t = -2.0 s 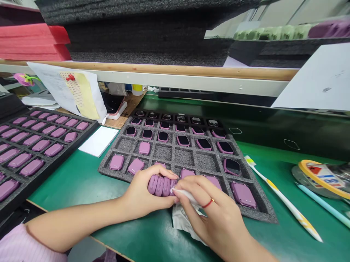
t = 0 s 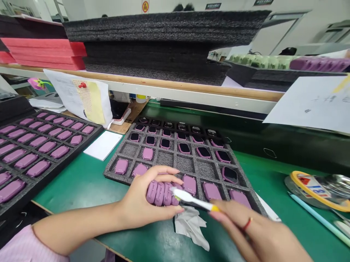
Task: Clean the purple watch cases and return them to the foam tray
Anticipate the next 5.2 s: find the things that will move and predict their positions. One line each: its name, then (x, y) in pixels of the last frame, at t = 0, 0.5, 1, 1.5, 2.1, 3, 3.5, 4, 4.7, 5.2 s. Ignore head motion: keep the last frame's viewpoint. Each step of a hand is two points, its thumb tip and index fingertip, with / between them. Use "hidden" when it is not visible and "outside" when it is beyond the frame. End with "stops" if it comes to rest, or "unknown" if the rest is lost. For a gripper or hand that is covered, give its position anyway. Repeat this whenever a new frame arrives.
white and yellow toothbrush: (205, 205) (290, 202) stops
stack of purple watch cases: (163, 194) (164, 197) (165, 202) (167, 202) (179, 200) (168, 199) (165, 195) stops
purple watch case: (176, 196) (177, 198) (179, 204) (177, 201) (189, 203) (178, 199) (174, 196) (175, 201) (174, 199) (173, 196)
left hand: (184, 214)/(177, 174) (188, 224)/(178, 179) (189, 232)/(180, 188) (184, 223)/(186, 188) (189, 228)/(189, 182) (184, 218)/(183, 185) (170, 186)/(183, 186) (162, 187)/(185, 191) (161, 181)/(184, 186) (165, 186)/(179, 184)

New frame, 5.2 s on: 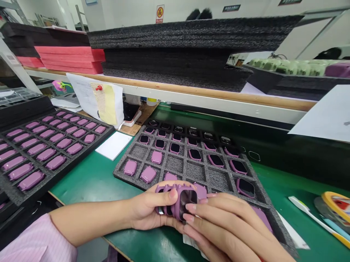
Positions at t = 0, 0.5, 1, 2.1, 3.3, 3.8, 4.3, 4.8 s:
stack of purple watch cases: (175, 202) (166, 198) (171, 196) (171, 193) (173, 203) (164, 202) (166, 202) (172, 201)
purple watch case: (186, 203) (187, 199) (217, 169) (217, 177) stops
purple watch case: hidden hidden (180, 196) (177, 191) (180, 203) (183, 205) (186, 201) (195, 170)
left hand: (177, 191)/(191, 191) (175, 179)/(188, 190) (183, 187)/(185, 187) (173, 169)/(186, 192) (178, 179)/(193, 200) (179, 177)/(184, 200) (178, 176)/(186, 204) (176, 174)/(190, 199)
right hand: (190, 224)/(184, 208) (183, 211)/(188, 183) (210, 178)/(214, 162) (182, 201)/(182, 204) (194, 233)/(176, 222) (180, 214)/(185, 187) (185, 205)/(186, 182) (198, 171)/(196, 160)

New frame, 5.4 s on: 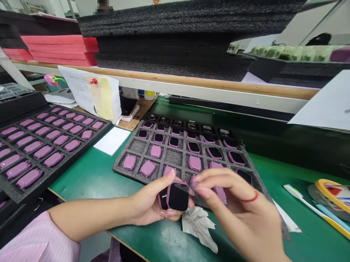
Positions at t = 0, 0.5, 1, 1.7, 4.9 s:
stack of purple watch cases: (173, 197) (174, 197) (173, 196) (163, 198) (183, 201)
purple watch case: (178, 197) (178, 196) (176, 194) (177, 195) (176, 157)
left hand: (178, 171)/(188, 196) (175, 167)/(192, 194) (179, 170)/(181, 194) (179, 165)/(188, 199) (183, 177)/(194, 194)
right hand: (199, 184)/(199, 190) (219, 182)/(220, 179) (187, 222)/(174, 210) (182, 202)/(181, 178) (232, 236)/(226, 213)

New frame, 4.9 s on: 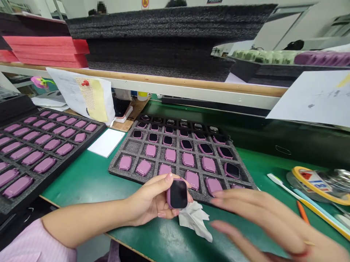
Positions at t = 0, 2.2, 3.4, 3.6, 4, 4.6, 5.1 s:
stack of purple watch cases: (178, 194) (176, 193) (166, 152) (149, 142) (132, 146) stops
stack of purple watch cases: hidden hidden hidden hidden hidden (233, 159) (224, 147)
left hand: (177, 172)/(188, 188) (175, 178)/(183, 188) (192, 191)/(183, 205) (198, 204)/(184, 212) (194, 219)/(184, 219) (187, 225)/(187, 227) (187, 224)/(185, 227)
right hand: (223, 222)/(217, 202) (175, 211)/(174, 179) (162, 154)/(164, 146) (145, 147)/(149, 137) (157, 151)/(156, 140) (230, 164)/(227, 153) (218, 149)/(217, 142)

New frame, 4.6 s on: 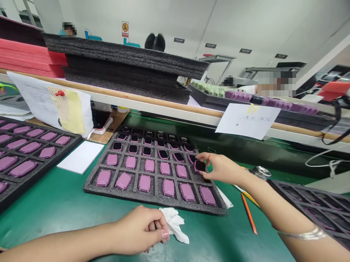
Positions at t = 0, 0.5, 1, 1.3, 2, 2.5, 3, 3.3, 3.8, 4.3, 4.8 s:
stack of purple watch cases: (200, 166) (193, 156) (178, 154) (164, 152) (166, 196) (165, 199) (159, 203) (160, 205) (158, 207) (157, 205) (158, 212)
left hand: (167, 235)/(167, 238) (166, 234)/(165, 238) (166, 236)/(166, 240) (167, 234)/(167, 237) (153, 178)/(163, 192) (154, 183)/(168, 194) (175, 233)/(170, 199) (174, 244)/(172, 199) (175, 235)/(174, 202) (172, 229)/(169, 196) (171, 238)/(176, 200)
right hand: (198, 170)/(195, 161) (189, 158)/(188, 152) (174, 156)/(173, 152) (162, 154)/(161, 148) (159, 200)/(157, 178) (155, 207)/(159, 175) (148, 214)/(156, 172) (148, 221)/(159, 172) (151, 224)/(161, 174) (150, 233)/(152, 177) (148, 233)/(148, 185)

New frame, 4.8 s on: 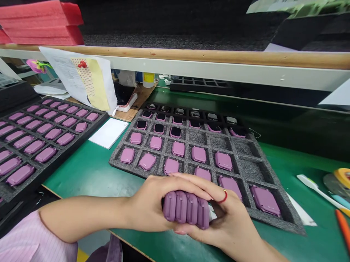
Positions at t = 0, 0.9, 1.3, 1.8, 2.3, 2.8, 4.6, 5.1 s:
orange pointed stick: (344, 229) (344, 229) (344, 229) (344, 229) (344, 229) (344, 229) hidden (264, 207)
stack of purple watch cases: (186, 209) (183, 195) (182, 196) (193, 204) (195, 202) (194, 203) (181, 183) (182, 184)
left hand: (204, 245)/(217, 201) (204, 226)/(206, 189) (201, 229)/(202, 189) (203, 242)/(206, 169) (211, 230)/(206, 191) outside/(213, 202) (199, 206)/(189, 175) (202, 212)/(189, 176)
right hand: (171, 226)/(174, 173) (172, 204)/(171, 167) (182, 208)/(177, 160) (170, 212)/(198, 151) (178, 207)/(203, 152) (176, 207)/(201, 152) unknown

